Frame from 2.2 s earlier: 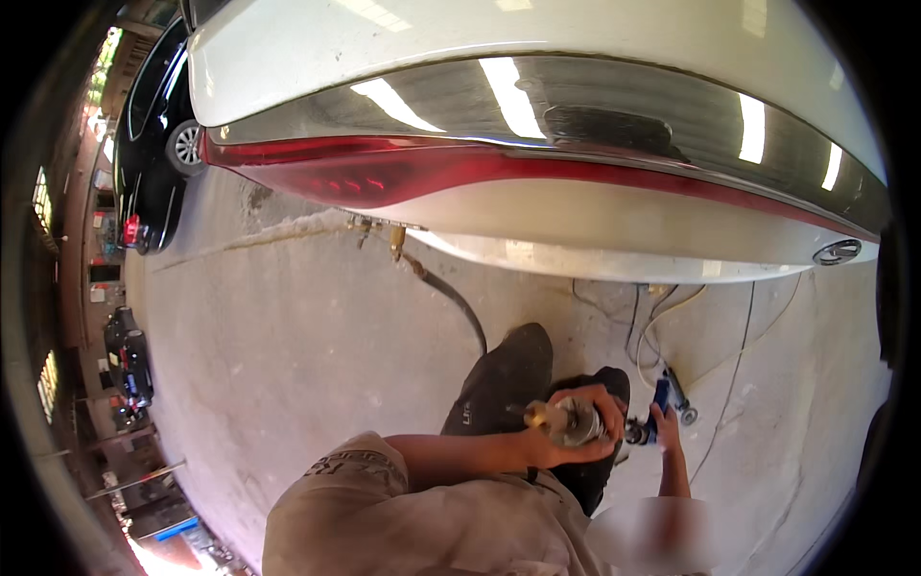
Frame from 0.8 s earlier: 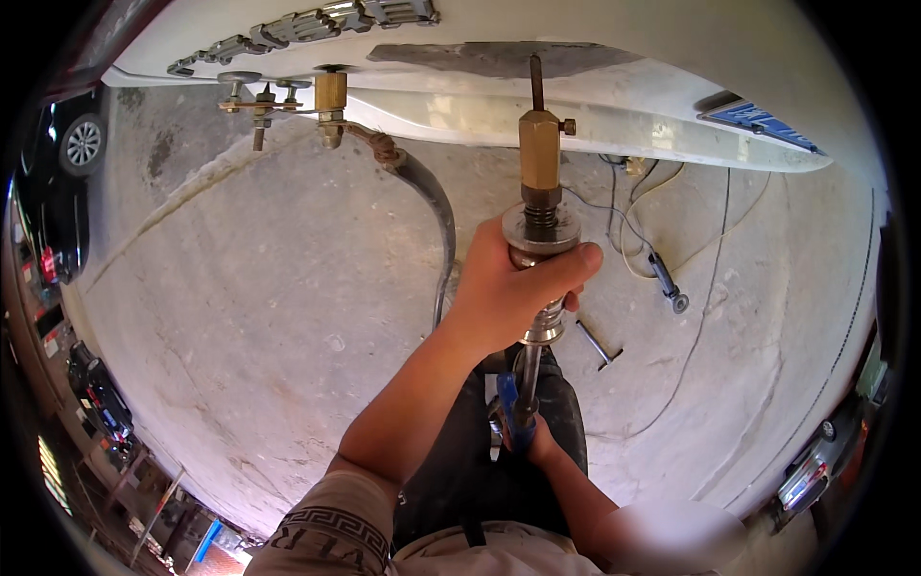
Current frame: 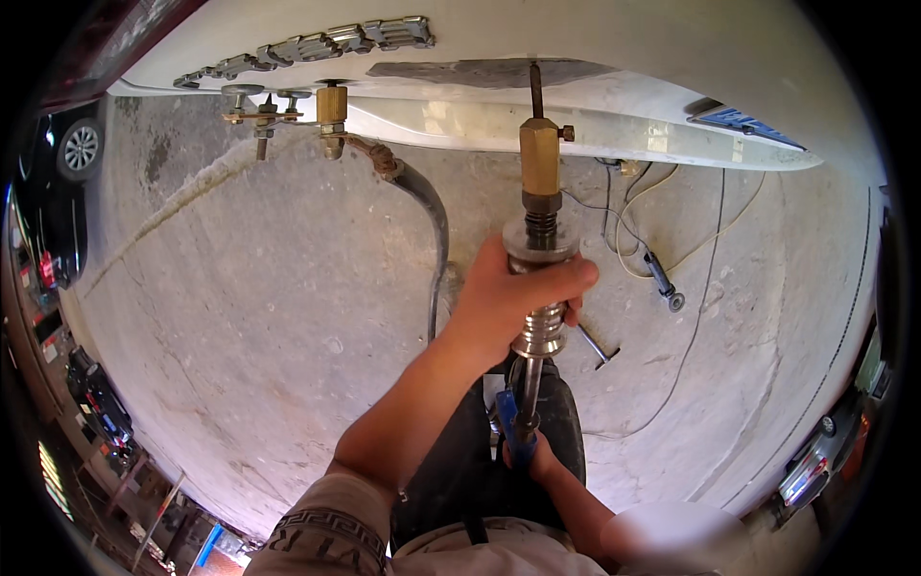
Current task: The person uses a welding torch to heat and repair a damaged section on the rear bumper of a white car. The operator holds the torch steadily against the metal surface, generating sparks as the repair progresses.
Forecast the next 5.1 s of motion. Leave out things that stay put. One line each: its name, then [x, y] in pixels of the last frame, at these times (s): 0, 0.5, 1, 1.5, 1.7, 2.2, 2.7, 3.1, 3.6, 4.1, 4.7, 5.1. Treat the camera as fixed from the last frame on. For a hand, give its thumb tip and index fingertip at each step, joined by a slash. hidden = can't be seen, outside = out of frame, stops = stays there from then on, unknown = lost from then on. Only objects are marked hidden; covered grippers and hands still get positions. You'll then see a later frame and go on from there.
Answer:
slide-hammer welding gun with brass tip: [541, 256] [540, 262] [556, 270] [553, 269] [549, 267] [553, 267] [543, 264] [535, 265] [538, 265] [544, 281] [540, 268] [543, 270]
left hand: [590, 269]/[576, 274] [565, 400]/[555, 389] [576, 419]/[564, 411] [567, 417]/[559, 410] [567, 414]/[558, 409] [563, 420]/[556, 407] [571, 376]/[564, 351] [563, 412]/[552, 407] [561, 408]/[549, 404] [557, 419]/[545, 412] [558, 409]/[545, 403] [557, 409]/[546, 403]
right hand: [522, 422]/[502, 432] [529, 430]/[507, 440] [513, 455]/[507, 463] [509, 452]/[500, 460] [509, 449]/[498, 458] [512, 450]/[498, 457] [512, 432]/[487, 458] [507, 446]/[488, 455] [534, 438]/[513, 443] [529, 443]/[511, 439] [531, 436]/[507, 447] [530, 436]/[506, 448]

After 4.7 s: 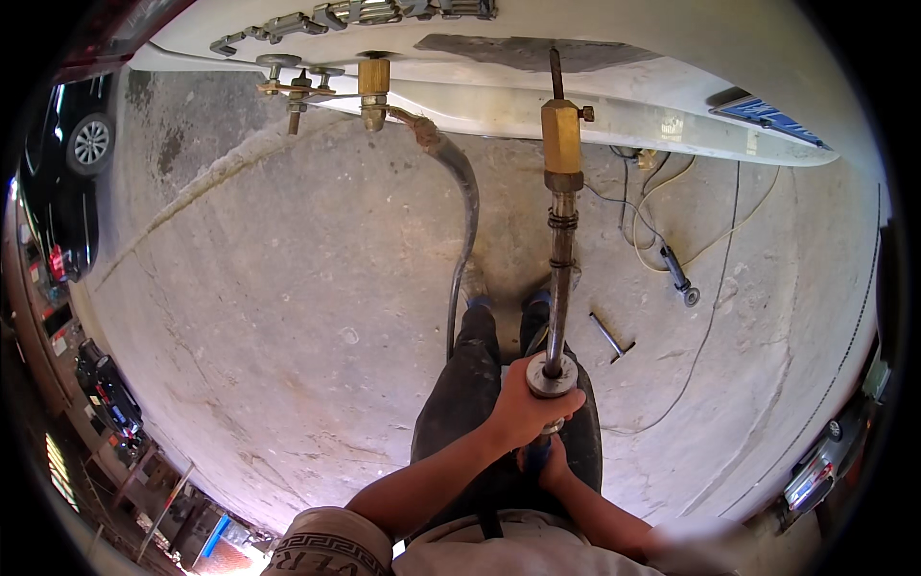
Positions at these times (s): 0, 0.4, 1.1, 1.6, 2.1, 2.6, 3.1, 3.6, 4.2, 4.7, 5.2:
slide-hammer welding gun with brass tip: [561, 256] [564, 258] [561, 260] [561, 257] [567, 257] [593, 269] [559, 260] [563, 259] [555, 259] [564, 260] [566, 260]
left hand: [583, 395]/[570, 389] [582, 395]/[571, 390] [580, 396]/[569, 390] [581, 399]/[572, 393] [582, 397]/[571, 388] [587, 409]/[577, 395] [578, 400]/[566, 390] [580, 396]/[568, 385] [579, 384]/[569, 368] [580, 395]/[566, 386] [583, 400]/[572, 390]
right hand: [549, 426]/[524, 438] [548, 426]/[524, 438] [544, 429]/[524, 436] [547, 428]/[524, 436] [549, 427]/[528, 431] [530, 437]/[519, 445] [530, 433]/[519, 440] [531, 432]/[518, 442] [528, 429]/[513, 436] [543, 425]/[523, 429] [524, 432]/[511, 444]

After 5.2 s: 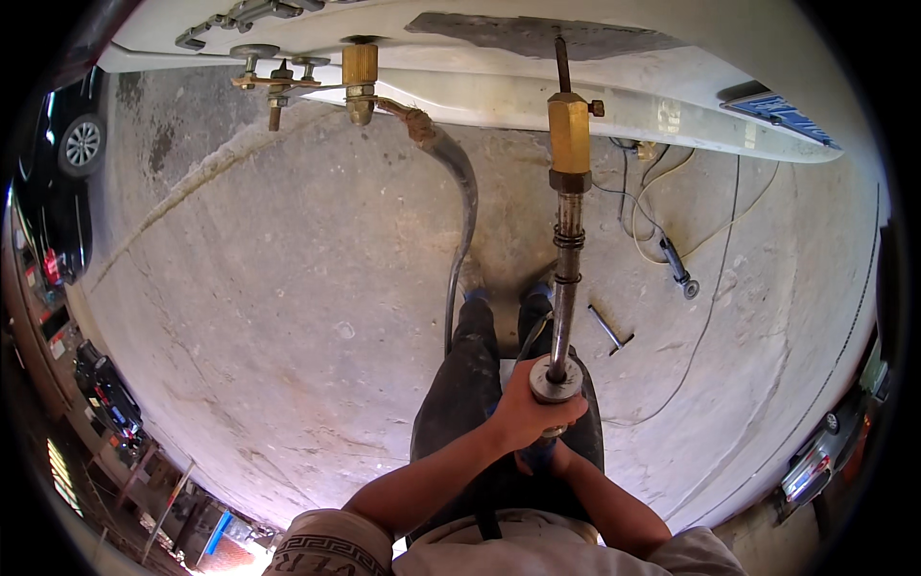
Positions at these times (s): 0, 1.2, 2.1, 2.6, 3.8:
slide-hammer welding gun with brass tip: [568, 256] [576, 256] [571, 259] [588, 263] [574, 256]
left hand: [587, 404]/[575, 393] [602, 370]/[589, 359] [595, 403]/[583, 391] [592, 396]/[581, 386] [595, 386]/[586, 376]
right hand: [525, 431]/[511, 443] [527, 428]/[511, 441] [529, 433]/[521, 443] [544, 427]/[528, 431] [545, 421]/[528, 421]

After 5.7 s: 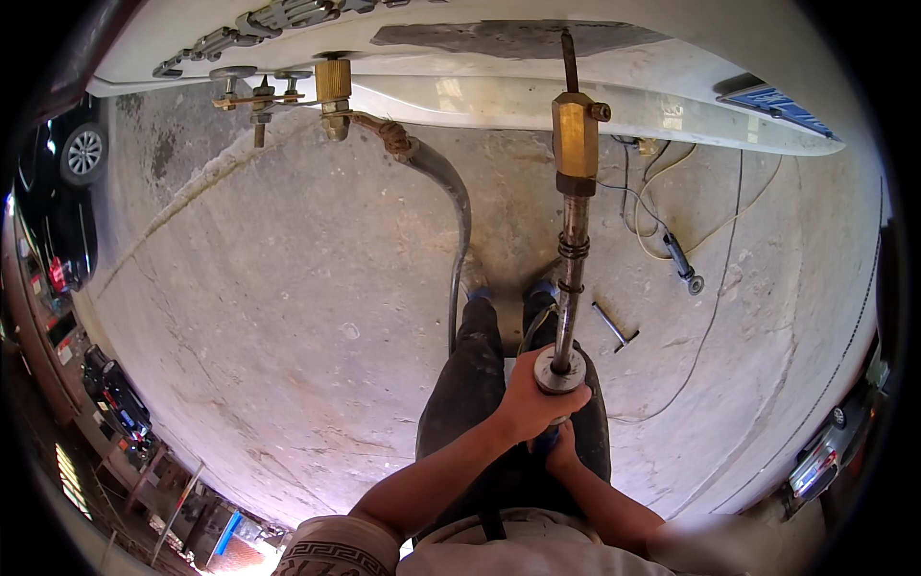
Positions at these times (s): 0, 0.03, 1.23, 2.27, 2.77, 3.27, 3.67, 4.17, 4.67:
slide-hammer welding gun with brass tip: [573, 259] [572, 259] [553, 258] stops
right hand: [556, 413]/[537, 408] [556, 413]/[537, 409] [550, 412]/[533, 413] [553, 413]/[534, 409] [554, 413]/[534, 410] [553, 408]/[531, 407] [538, 421]/[522, 431] [555, 408]/[540, 407] [553, 411]/[535, 406]

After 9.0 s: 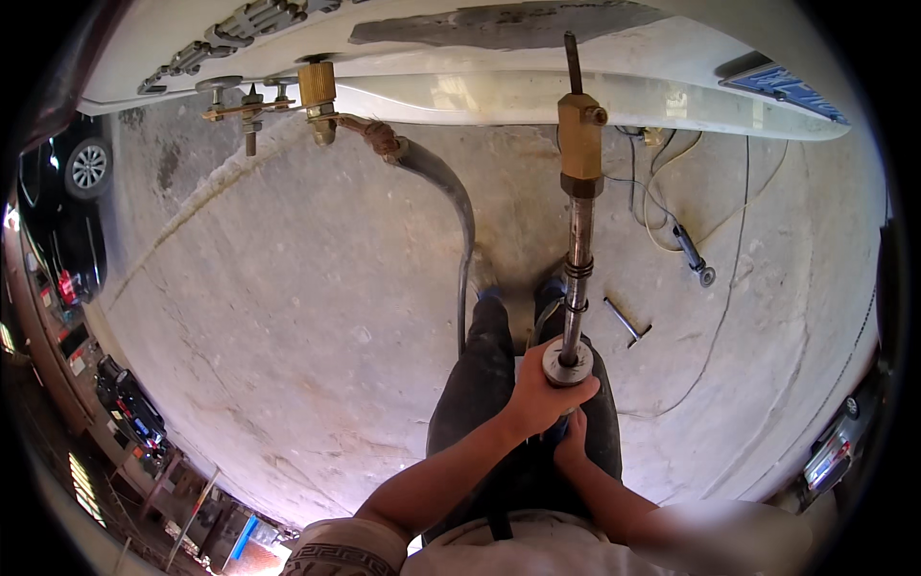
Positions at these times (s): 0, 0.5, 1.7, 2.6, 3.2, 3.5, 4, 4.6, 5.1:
slide-hammer welding gun with brass tip: [578, 259] [563, 253] [568, 262] [563, 251] [566, 250] [567, 249] [568, 257] [560, 257] [560, 252]
left hand: [594, 381]/[583, 372] [592, 376]/[579, 368] [602, 388]/[590, 378] [595, 375]/[583, 367] [595, 375]/[584, 366] [600, 358]/[587, 347] [602, 382]/[590, 371] [590, 377]/[579, 367] [588, 374]/[579, 363]
right hand: [573, 404]/[557, 402] [570, 398]/[553, 405] [555, 410]/[541, 426] [573, 398]/[554, 400] [573, 395]/[553, 402] [573, 397]/[553, 402] [565, 398]/[547, 409] [569, 396]/[553, 393] [570, 395]/[553, 393]

